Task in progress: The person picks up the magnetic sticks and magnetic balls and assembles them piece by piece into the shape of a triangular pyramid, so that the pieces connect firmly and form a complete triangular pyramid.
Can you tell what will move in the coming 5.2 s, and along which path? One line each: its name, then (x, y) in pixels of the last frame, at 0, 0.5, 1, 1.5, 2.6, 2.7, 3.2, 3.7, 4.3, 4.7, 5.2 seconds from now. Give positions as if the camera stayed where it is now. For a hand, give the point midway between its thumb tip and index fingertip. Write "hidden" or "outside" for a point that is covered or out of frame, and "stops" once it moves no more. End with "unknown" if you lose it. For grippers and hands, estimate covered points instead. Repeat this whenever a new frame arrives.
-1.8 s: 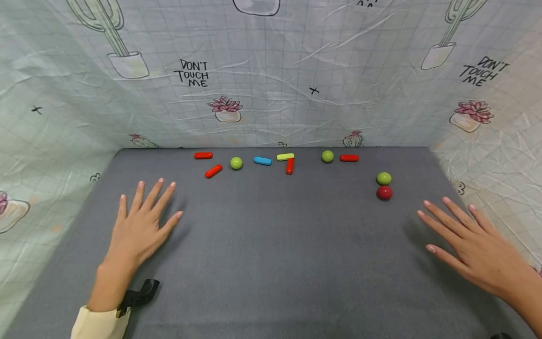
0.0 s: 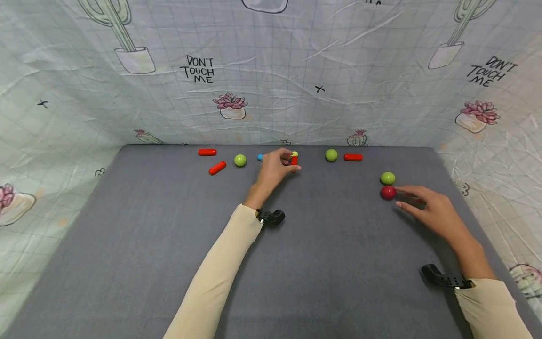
red magnetic stick: (294, 163) (292, 163) (294, 163) (295, 164) (297, 165) (298, 164) (304, 163) (307, 165) (311, 166) (311, 166) (306, 167)
red magnetic ball: (388, 192) (388, 192) (386, 195) (388, 195) (363, 174) (360, 173) (351, 171) (342, 171) (333, 168) (330, 167) (325, 168)
left hand: (295, 160) (294, 162) (294, 162) (294, 163) (298, 164) (299, 163) (304, 162) (307, 164) stops
right hand: (397, 198) (394, 195) (388, 193) (389, 194) (359, 177) (357, 174) (350, 173) (342, 170) (333, 168) (330, 167) (325, 168)

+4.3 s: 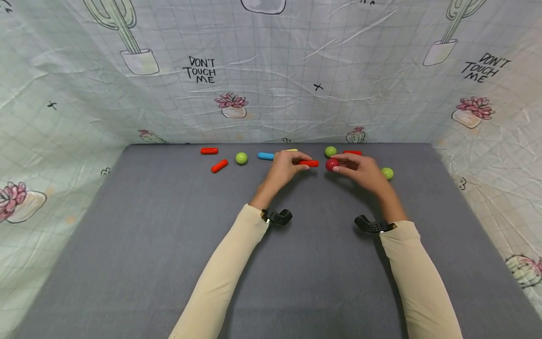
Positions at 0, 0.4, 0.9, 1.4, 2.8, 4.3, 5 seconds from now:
red magnetic stick: (310, 163) (311, 163) (306, 164) (306, 166) (300, 178) stops
red magnetic ball: (332, 165) (329, 164) (324, 164) (321, 168) (315, 177) stops
left hand: (309, 163) (310, 163) (305, 163) (305, 165) (300, 178) (288, 149) (289, 151)
right hand: (332, 164) (329, 164) (324, 165) (320, 167) (315, 177) stops

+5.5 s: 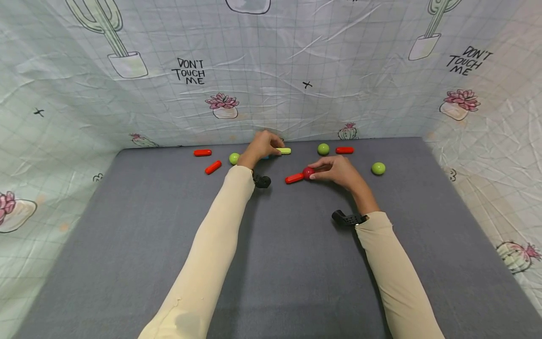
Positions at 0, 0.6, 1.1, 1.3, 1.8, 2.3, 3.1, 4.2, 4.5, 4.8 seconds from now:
yellow-green magnetic stick: (284, 151) (289, 151) (294, 156) (295, 158) (297, 162) stops
left hand: (281, 150) (287, 149) (292, 154) (293, 156) (295, 160) (295, 161) (298, 162) (296, 160) (287, 161) (282, 165)

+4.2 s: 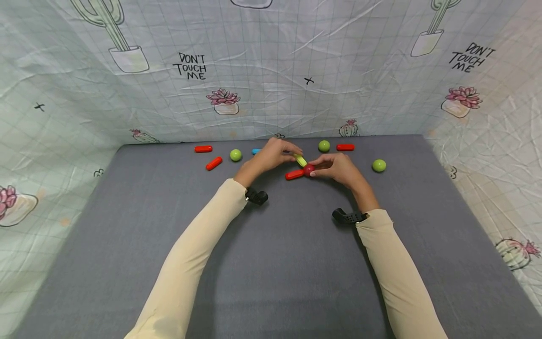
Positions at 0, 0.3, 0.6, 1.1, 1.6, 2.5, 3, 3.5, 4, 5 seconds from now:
red magnetic stick: (295, 174) (295, 174) (295, 174) hidden hidden (293, 161) stops
red magnetic ball: (309, 170) (309, 170) (309, 170) (303, 174) (294, 173) (284, 169) stops
yellow-green magnetic stick: (301, 160) (299, 159) (299, 159) (301, 161) (302, 167) (299, 174) stops
green magnetic ball: (379, 166) (379, 166) (379, 166) (379, 166) (379, 166) (379, 166) (379, 166) (378, 165) (375, 162) (342, 167)
left hand: (297, 157) (288, 157) (283, 161) (296, 171) (297, 174) (288, 168) stops
right hand: (308, 169) (308, 169) (308, 169) (304, 169) (305, 171) (376, 151) (384, 162) (380, 163) (376, 161) (344, 166)

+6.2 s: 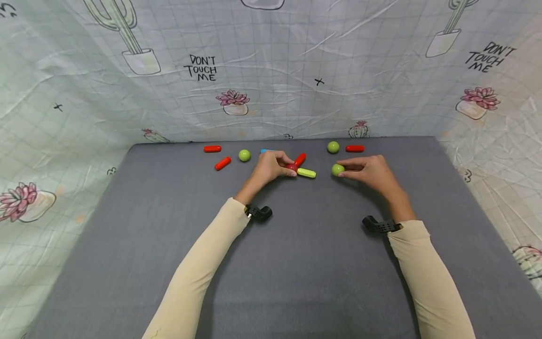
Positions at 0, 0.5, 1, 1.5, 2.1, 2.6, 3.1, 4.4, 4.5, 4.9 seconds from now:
red magnetic stick: (300, 160) (299, 159) (299, 159) (299, 159) (297, 158) (299, 164) (298, 175) stops
red magnetic ball: (291, 169) (292, 168) (292, 168) (292, 167) (292, 168) (295, 175) (300, 184) stops
green magnetic ball: (338, 170) (330, 172) (322, 173) (322, 173) (323, 172) (325, 168) stops
blue magnetic stick: (265, 151) (265, 151) (265, 151) (265, 151) (265, 151) (265, 151) (265, 151) (271, 153) (271, 153) (281, 149)
left hand: (294, 169) (294, 169) (294, 169) (294, 169) (294, 170) (299, 176) (300, 176) (266, 152) (266, 151) (277, 149)
right hand: (338, 170) (330, 173) (320, 175) (321, 174) (322, 173) (323, 168) stops

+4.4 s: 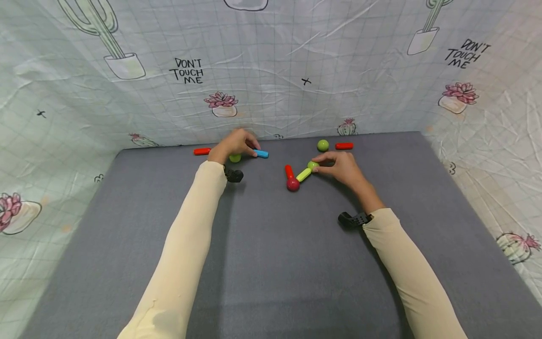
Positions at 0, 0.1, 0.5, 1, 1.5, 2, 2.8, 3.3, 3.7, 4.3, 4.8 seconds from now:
red magnetic ball: (293, 185) (293, 185) (293, 185) (293, 185) (293, 185) (293, 185) (293, 185) (293, 185) (289, 182) (278, 170) (277, 170)
yellow-green magnetic stick: (303, 175) (303, 175) (303, 175) (303, 175) (303, 175) (303, 175) (303, 175) (303, 175) (301, 173) (292, 172) (293, 172)
blue magnetic stick: (261, 153) (261, 153) (271, 150) (287, 151) (296, 155) (302, 159) (300, 163) stops
left hand: (256, 153) (256, 152) (267, 149) (283, 149) (292, 152) (299, 157) (296, 160) (290, 166) (290, 182) (280, 169) (280, 170)

